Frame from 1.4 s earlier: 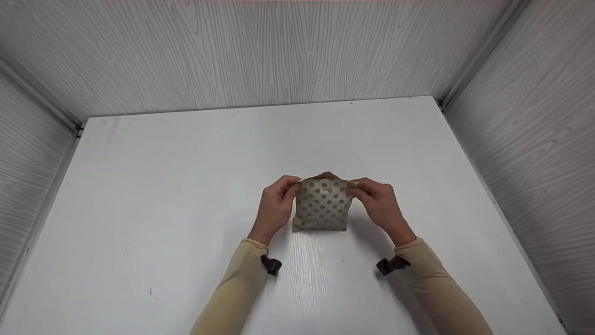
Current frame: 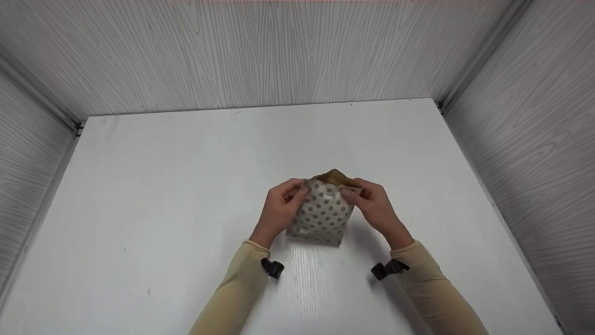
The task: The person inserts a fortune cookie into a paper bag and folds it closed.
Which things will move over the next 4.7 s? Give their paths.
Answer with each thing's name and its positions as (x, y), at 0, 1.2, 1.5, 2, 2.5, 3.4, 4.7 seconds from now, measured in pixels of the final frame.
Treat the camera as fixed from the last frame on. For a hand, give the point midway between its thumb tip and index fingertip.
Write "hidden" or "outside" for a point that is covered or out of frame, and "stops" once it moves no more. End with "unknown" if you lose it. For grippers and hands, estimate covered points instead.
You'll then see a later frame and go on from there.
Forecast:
polka-dot paper bag: (322, 210) (324, 214) (327, 221) (327, 223) (327, 220) stops
left hand: (306, 185) (306, 184) (307, 184) (303, 188) (309, 189) (315, 192) (320, 195)
right hand: (336, 186) (343, 185) (344, 187) (343, 189) (344, 187) (331, 192) (325, 197)

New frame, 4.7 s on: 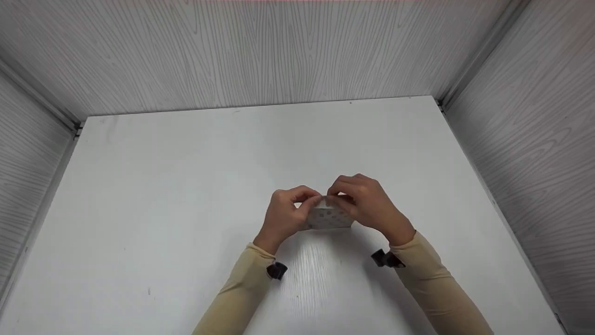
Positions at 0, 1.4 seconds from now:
polka-dot paper bag: (327, 215) (315, 221)
left hand: (319, 194) (294, 188)

